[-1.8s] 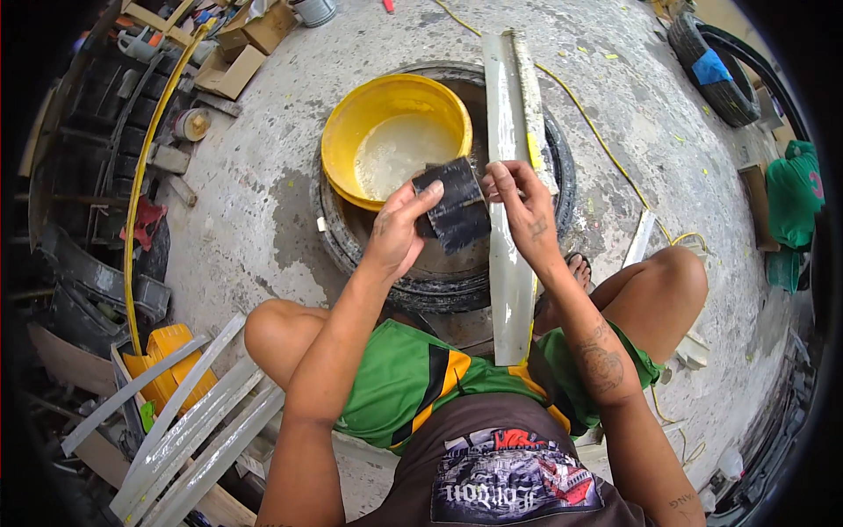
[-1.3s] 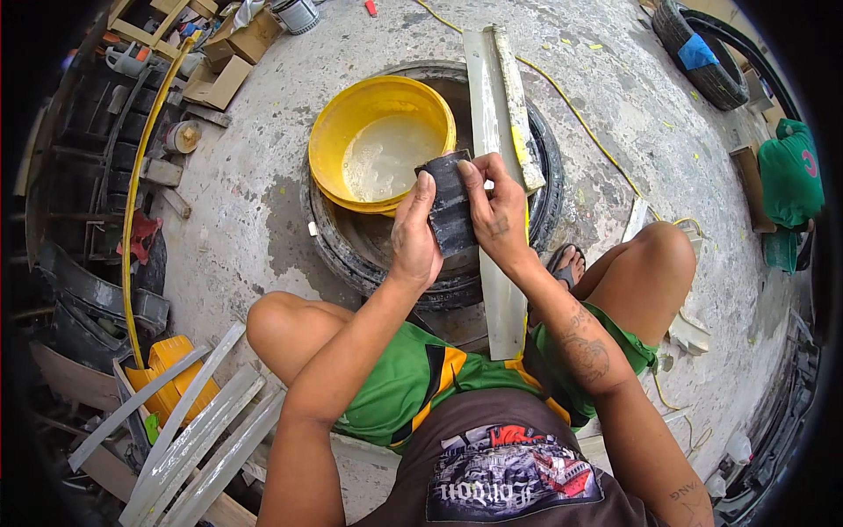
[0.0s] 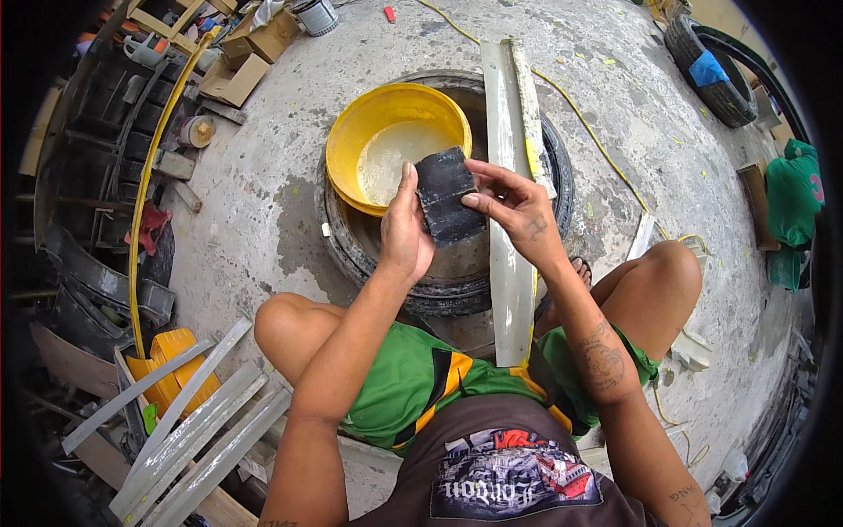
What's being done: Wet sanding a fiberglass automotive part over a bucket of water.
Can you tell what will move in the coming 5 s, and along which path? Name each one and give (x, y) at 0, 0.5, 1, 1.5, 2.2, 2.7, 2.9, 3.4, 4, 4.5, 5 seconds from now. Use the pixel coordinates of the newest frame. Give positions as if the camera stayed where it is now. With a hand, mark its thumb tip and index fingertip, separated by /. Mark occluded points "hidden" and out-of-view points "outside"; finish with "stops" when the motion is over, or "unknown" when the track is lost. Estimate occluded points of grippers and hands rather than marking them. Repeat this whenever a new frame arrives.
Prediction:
black sandpaper sheet: (448, 196) (439, 186) (453, 203) (456, 204) (457, 206) (467, 195) (314, 123) (289, 142) (388, 150) (472, 187) (482, 163)
black and yellow sanding block: hidden (426, 219) (431, 194) (435, 190) hidden hidden hidden hidden hidden hidden hidden
small white soap piece: (325, 229) (325, 229) (325, 229) (325, 229) (325, 229) (325, 229) (327, 223) (331, 209) (555, 222) (539, 226) (542, 230)
long gray fiberglass part with yellow tape: (510, 198) (510, 198) (510, 198) (510, 198) (510, 198) (510, 198) (510, 198) (510, 198) (510, 198) (510, 198) (533, 208)
left hand: (406, 165)/(445, 160) (408, 165)/(439, 157) (461, 196)/(446, 170) (458, 191)/(457, 182) (437, 177)/(469, 181) (438, 187)/(464, 177) (309, 131)/(322, 110) (273, 136)/(281, 118) (393, 144)/(399, 133) (470, 171)/(466, 172) (481, 158)/(470, 148)
right hand: (470, 202)/(467, 166) (474, 206)/(475, 181) (478, 199)/(473, 179) (478, 195)/(477, 183) (479, 195)/(475, 178) (472, 211)/(478, 169) (379, 253)/(379, 230) (329, 235)/(333, 233) (552, 226)/(555, 219) (532, 228)/(535, 220) (531, 232)/(540, 222)

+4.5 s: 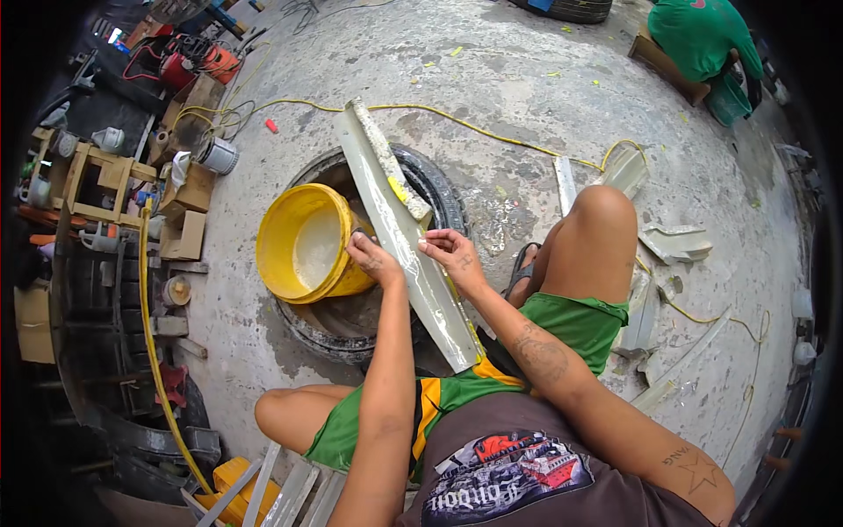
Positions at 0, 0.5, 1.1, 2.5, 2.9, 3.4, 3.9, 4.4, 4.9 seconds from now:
black sandpaper sheet: (365, 242) (354, 222) (321, 242) (432, 301) (436, 297) (439, 305) (441, 304) (389, 307) (386, 303)
long gray fiberglass part with yellow tape: (403, 237) (410, 230) (405, 219) (397, 229) (401, 225) (400, 230) stops
left hand: (353, 233)/(356, 234) (348, 220)/(341, 216) (330, 243)/(323, 236) (443, 308)/(429, 287) (446, 305)/(432, 284) (446, 316)/(437, 295) (446, 317)/(437, 295) (395, 310)/(381, 297) (393, 301)/(379, 290)
right hand: (418, 247)/(423, 237) (416, 251)/(419, 238) (428, 266)/(421, 246) (415, 234)/(420, 234) (417, 219)/(424, 217) (415, 214)/(418, 210) (413, 208)/(415, 202) (450, 319)/(450, 307) (439, 297)/(440, 288)

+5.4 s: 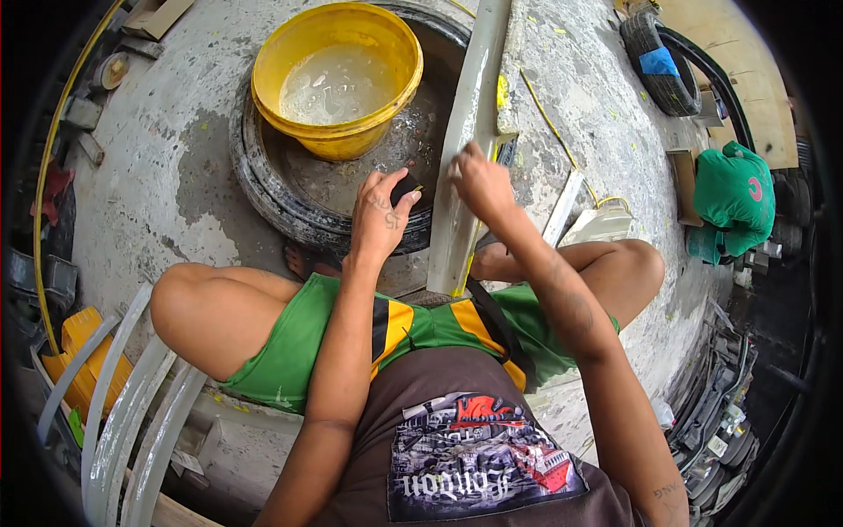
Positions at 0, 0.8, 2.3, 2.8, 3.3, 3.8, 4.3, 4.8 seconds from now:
black sandpaper sheet: (404, 190) (402, 187) (410, 188) (413, 188) (431, 196) (434, 211) stops
small white soap piece: hidden hidden hidden (488, 155) (474, 179) (459, 204) (454, 193) hidden
left hand: (413, 194)/(403, 173) (412, 194)/(400, 173) (420, 193)/(409, 172) (422, 194)/(412, 172) (439, 205)/(432, 179) (438, 222)/(436, 195) stops
right hand: (453, 182)/(458, 176) (441, 241)/(445, 230) (464, 207)/(467, 196) (477, 170)/(483, 162) (469, 199)/(473, 191) (463, 214)/(468, 199) (456, 198)/(456, 182) (469, 188)/(466, 176)

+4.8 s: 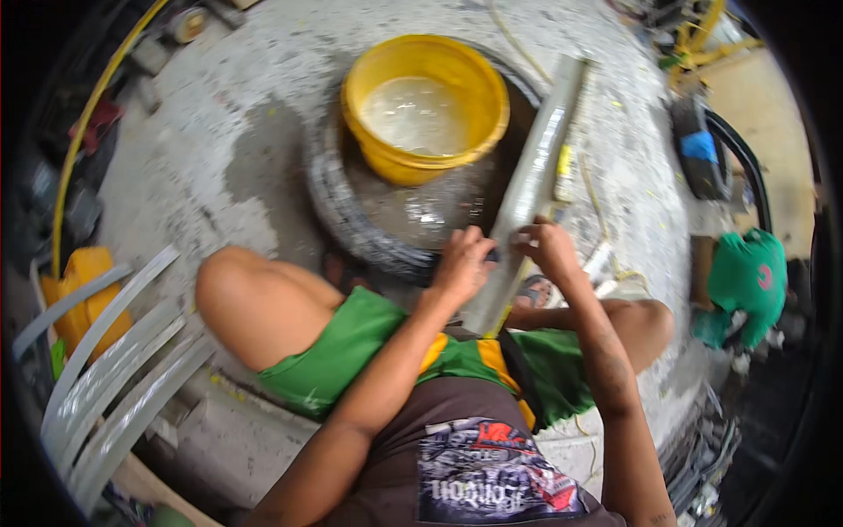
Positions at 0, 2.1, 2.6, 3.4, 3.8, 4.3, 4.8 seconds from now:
black sandpaper sheet: (490, 253) (498, 232) (483, 237) (503, 241) (510, 228) (511, 208) (499, 245)
left hand: (491, 266)/(495, 244) (504, 241)/(506, 220) (489, 243)/(489, 223) (506, 251)/(509, 234) (513, 242)/(513, 226) (521, 218)/(514, 193) (506, 257)/(491, 243)
right hand: (522, 241)/(521, 230) (570, 158)/(565, 178) (548, 178)/(576, 184) (554, 183)/(574, 191) (552, 180)/(574, 190) (553, 180)/(575, 186) (556, 174)/(577, 180)

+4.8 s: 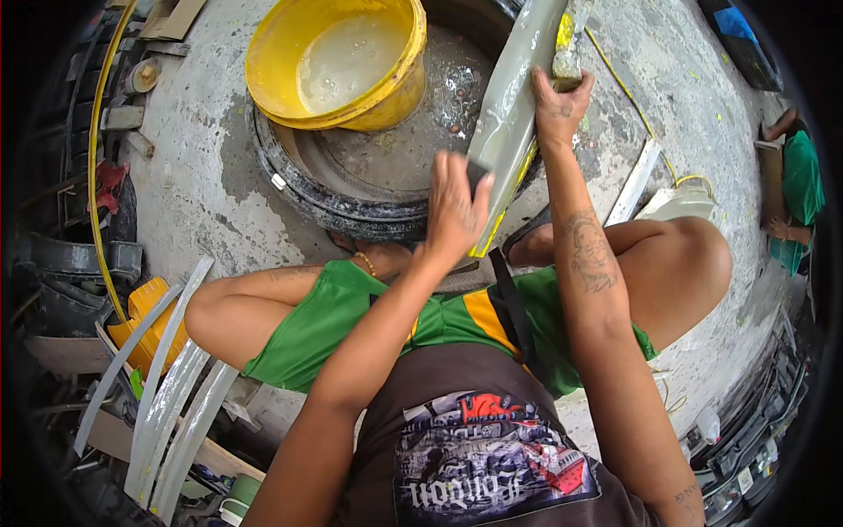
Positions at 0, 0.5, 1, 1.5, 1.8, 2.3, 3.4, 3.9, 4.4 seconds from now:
black sandpaper sheet: (476, 177) (481, 170) (464, 225) (477, 190) (421, 187) (438, 212) (454, 181) (438, 217) (470, 150)
long gray fiberglass part with yellow tape: (514, 95) (517, 100) (519, 105) (518, 102) (514, 100) (508, 91) (499, 104) stops
left hand: (487, 190)/(465, 177) (492, 181)/(473, 168) (482, 208)/(463, 195) (485, 184)/(466, 169) (439, 185)/(419, 171) (449, 207)/(436, 186) (457, 203)/(459, 181) (445, 218)/(452, 197) (465, 181)/(474, 162)

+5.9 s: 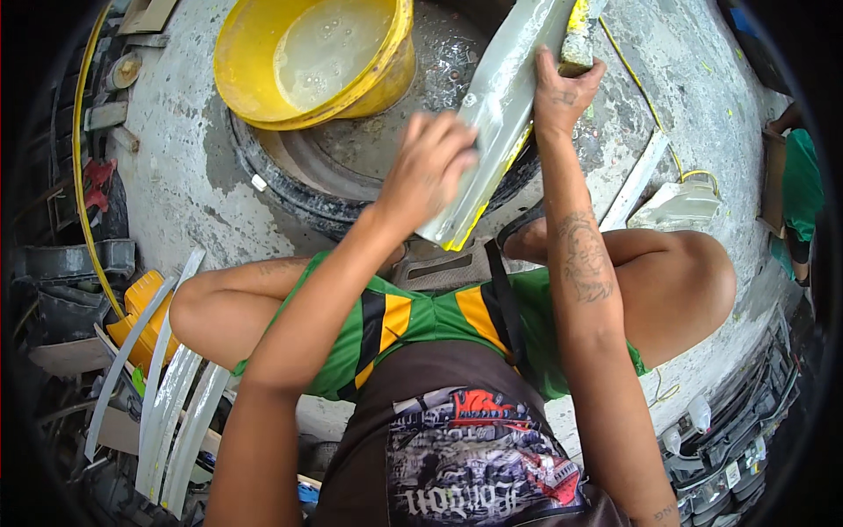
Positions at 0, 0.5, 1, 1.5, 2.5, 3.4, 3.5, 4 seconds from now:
black sandpaper sheet: (466, 148) (464, 123) (441, 187) (438, 184) (457, 135) (428, 218) (443, 175) (455, 178)
left hand: (467, 167)/(471, 147) (469, 148)/(465, 129) (451, 189)/(447, 166) (451, 183)/(447, 158) (464, 147)/(457, 129) (440, 213)/(437, 190) (448, 183)/(447, 159) (460, 197)/(448, 171)

